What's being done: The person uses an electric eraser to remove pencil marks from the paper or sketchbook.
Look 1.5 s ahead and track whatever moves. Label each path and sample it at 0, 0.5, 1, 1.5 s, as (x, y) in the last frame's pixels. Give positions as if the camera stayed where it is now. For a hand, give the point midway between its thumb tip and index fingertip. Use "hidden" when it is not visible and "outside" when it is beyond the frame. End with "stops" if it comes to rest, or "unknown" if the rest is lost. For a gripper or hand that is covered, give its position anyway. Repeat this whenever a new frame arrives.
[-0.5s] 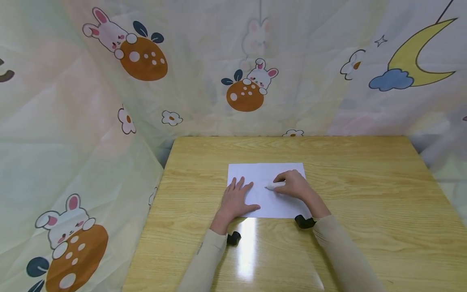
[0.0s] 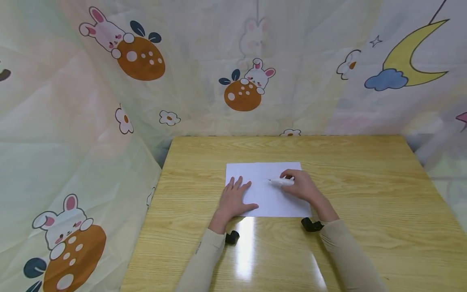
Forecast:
white electric eraser: (282, 182) (295, 176) (317, 173) (339, 169)
right hand: (283, 184) (296, 179) (318, 174) (339, 171)

